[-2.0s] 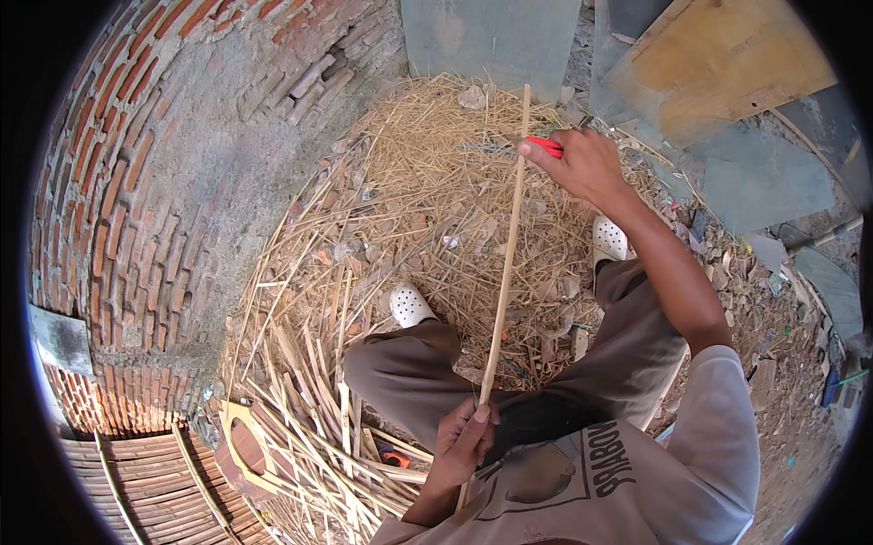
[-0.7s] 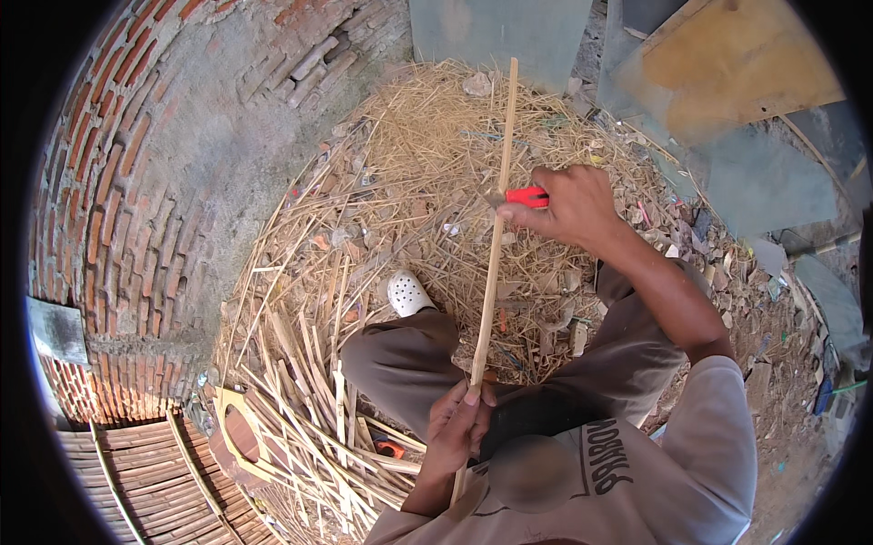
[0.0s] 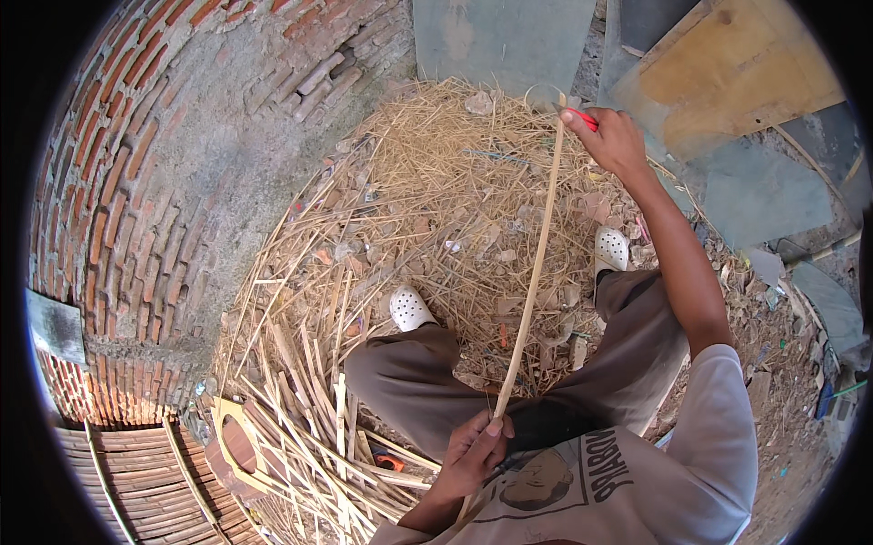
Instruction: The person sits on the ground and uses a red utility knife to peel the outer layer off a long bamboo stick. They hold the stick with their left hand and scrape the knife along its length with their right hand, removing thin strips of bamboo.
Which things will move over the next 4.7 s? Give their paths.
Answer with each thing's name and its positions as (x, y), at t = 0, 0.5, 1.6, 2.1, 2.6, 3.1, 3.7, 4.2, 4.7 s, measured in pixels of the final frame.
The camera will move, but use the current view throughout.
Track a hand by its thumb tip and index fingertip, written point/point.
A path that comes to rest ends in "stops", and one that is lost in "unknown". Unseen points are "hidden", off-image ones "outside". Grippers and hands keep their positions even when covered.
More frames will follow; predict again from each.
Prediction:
long bamboo stick: (531, 302) (479, 276) (483, 281) (489, 293) (551, 300) (494, 265) (480, 286) (466, 299) (468, 294)
red utility knife: (582, 119) (519, 289) (507, 298) (524, 221) (610, 122) (522, 293) (507, 245) (489, 319) (499, 262)
left hand: (494, 421)/(512, 433) (450, 382)/(490, 396) (455, 381)/(489, 400) (455, 393)/(490, 415) (486, 431)/(512, 454) (464, 368)/(478, 396) (465, 365)/(475, 394) (456, 351)/(461, 373) (459, 359)/(461, 381)
right hand: (566, 113)/(598, 135) (506, 311)/(548, 274) (496, 310)/(537, 274) (503, 258)/(546, 228) (592, 110)/(610, 138) (511, 317)/(545, 267) (495, 269)/(537, 238) (481, 346)/(517, 304) (485, 289)/(526, 256)

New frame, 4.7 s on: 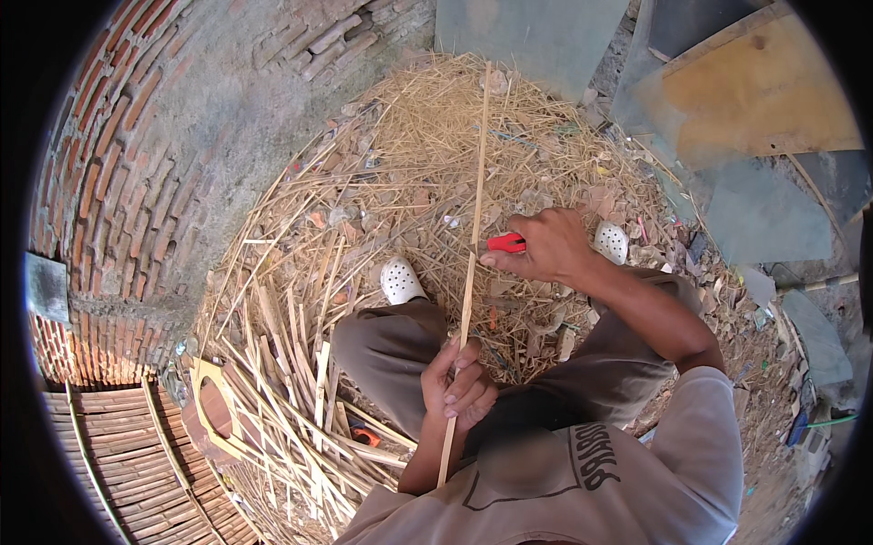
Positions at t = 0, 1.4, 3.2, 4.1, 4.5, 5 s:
long bamboo stick: (471, 272) (498, 269) (504, 278) (522, 300) (516, 293) (536, 299)
red utility knife: (505, 243) (523, 270) (541, 205) (584, 142) (640, 135) (601, 148)
left hand: (455, 340)/(457, 363) (461, 350)/(483, 385) (469, 360)/(486, 385) (487, 407)/(495, 427) (473, 406)/(490, 426) (483, 418)/(498, 440)
right hand: (488, 270)/(532, 240) (511, 282)/(555, 250) (518, 241)/(557, 223) (576, 134)/(602, 146) (623, 123)/(634, 156) (583, 151)/(605, 155)

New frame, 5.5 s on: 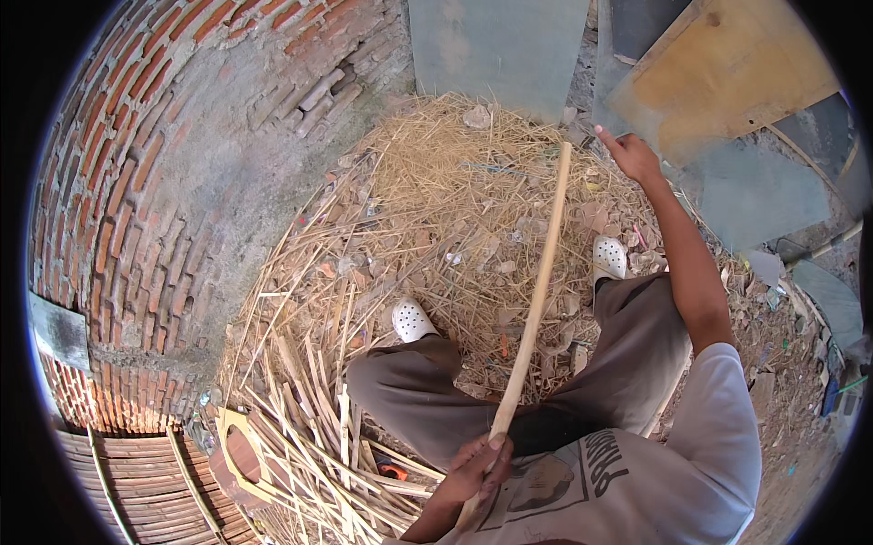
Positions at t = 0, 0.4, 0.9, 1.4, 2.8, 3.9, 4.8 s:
long bamboo stick: (532, 324) (482, 299) (493, 305) (481, 306) (476, 298) (518, 316) (507, 302)
red utility knife: (536, 238) (503, 305) (522, 208) (502, 298) (509, 257) (572, 134) (542, 169)
left hand: (494, 438)/(506, 458) (458, 382)/(485, 371) (474, 402)/(491, 378) (465, 396)/(481, 373) (475, 382)/(470, 356) (500, 426)/(494, 395) (490, 419)/(491, 389)
right hand: (591, 124)/(614, 156) (495, 318)/(534, 282) (504, 221)/(546, 216) (491, 319)/(529, 286) (493, 296)/(534, 268) (553, 130)/(583, 148) (520, 187)/(551, 186)

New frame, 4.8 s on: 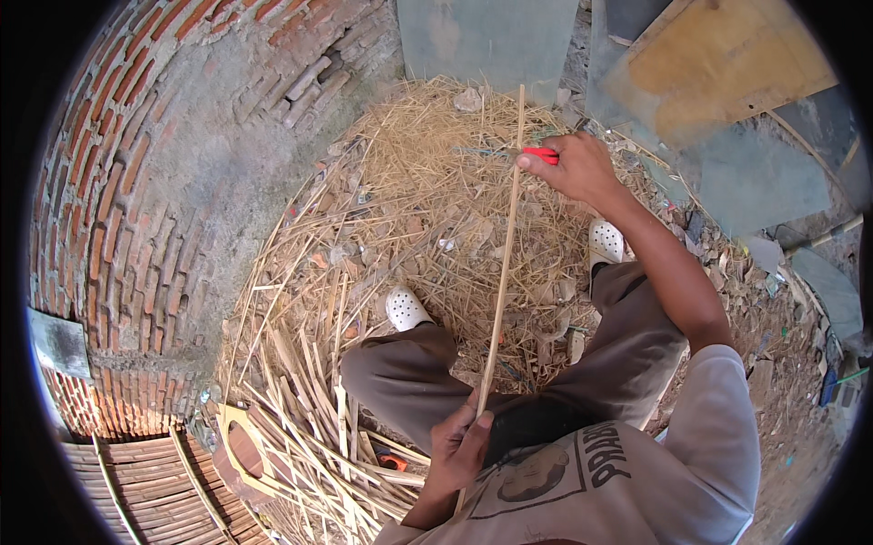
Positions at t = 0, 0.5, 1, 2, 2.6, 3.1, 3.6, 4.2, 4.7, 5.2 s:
long bamboo stick: (502, 294) (557, 305) (513, 286) (472, 285) (470, 293) (529, 302) (486, 290) (477, 292) (507, 301) (478, 286)
red utility knife: (539, 155) (546, 148) (554, 141) (499, 256) (505, 209) (514, 200) (524, 190) (506, 215) (555, 124) (508, 253)
left hand: (486, 416)/(487, 384) (504, 441)/(514, 410) (485, 416)/(500, 385) (462, 383)/(464, 356) (466, 391)/(457, 365) (488, 428)/(493, 399) (467, 388)/(482, 363) (466, 392)/(476, 365) (483, 423)/(493, 395) (456, 385)/(482, 365)
right hand: (515, 174)/(548, 172) (595, 94)/(612, 135) (530, 150)/(559, 157) (484, 277)/(527, 253) (486, 231)/(532, 214) (577, 105)/(603, 138) (499, 225)/(541, 216) (489, 237)/(530, 210) (539, 116)/(574, 138) (493, 262)/(534, 243)

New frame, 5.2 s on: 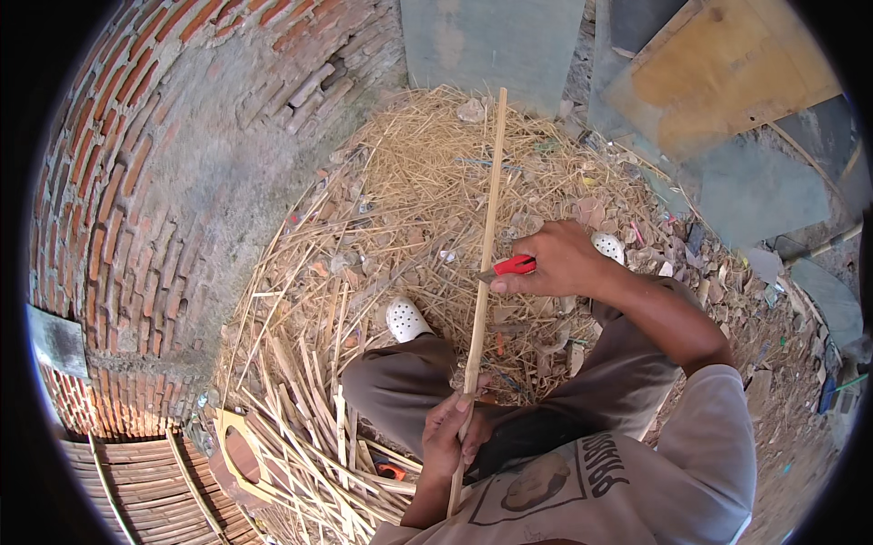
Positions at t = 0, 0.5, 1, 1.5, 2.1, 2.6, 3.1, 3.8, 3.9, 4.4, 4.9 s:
long bamboo stick: (482, 300) (475, 309) (482, 314) (487, 313) (487, 311) (494, 306) (537, 325) (495, 303) (489, 301) (488, 298) (493, 308)
red utility knife: (511, 267) (503, 233) (507, 281) (524, 202) (576, 162) (526, 222) (598, 140) (527, 227) (514, 288) (514, 262) (525, 244)
left hand: (458, 398)/(483, 378) (457, 406)/(482, 386) (468, 417)/(483, 393) (474, 421)/(484, 394) (473, 426)/(488, 398) (475, 420)/(486, 393) (498, 445)/(508, 417) (481, 417)/(476, 388) (481, 417)/(475, 390) (481, 419)/(477, 395) (485, 423)/(477, 395)
right hand: (498, 277)/(538, 257) (486, 258)/(525, 240) (496, 292)/(535, 265) (502, 213)/(543, 207) (551, 159)/(580, 184) (505, 243)/(545, 222) (573, 121)/(599, 156) (505, 268)/(549, 247) (501, 299)/(545, 270) (501, 290)/(541, 267) (511, 262)/(553, 240)

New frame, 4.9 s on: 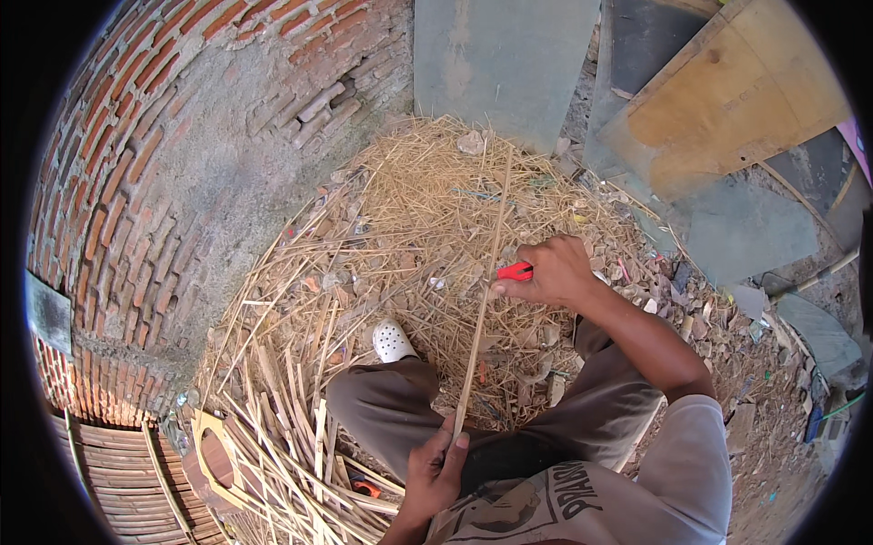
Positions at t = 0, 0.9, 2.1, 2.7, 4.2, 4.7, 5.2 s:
long bamboo stick: (479, 330) (473, 327) (516, 342) (471, 318) (477, 325) (476, 322) (496, 333)
red utility knife: (513, 272) (498, 305) (604, 166) (497, 304) (547, 217) (505, 278) (548, 188)
left hand: (464, 438)/(458, 411) (445, 432)/(466, 412) (460, 456)/(483, 439) (431, 415)/(469, 409) (447, 438)/(478, 426) (446, 430)/(471, 411) (459, 444)/(481, 426)
right hand: (499, 288)/(540, 270) (492, 309)/(531, 288) (582, 152)/(602, 190) (486, 314)/(524, 292) (529, 222)/(562, 235) (486, 301)/(530, 278) (528, 191)/(562, 201)

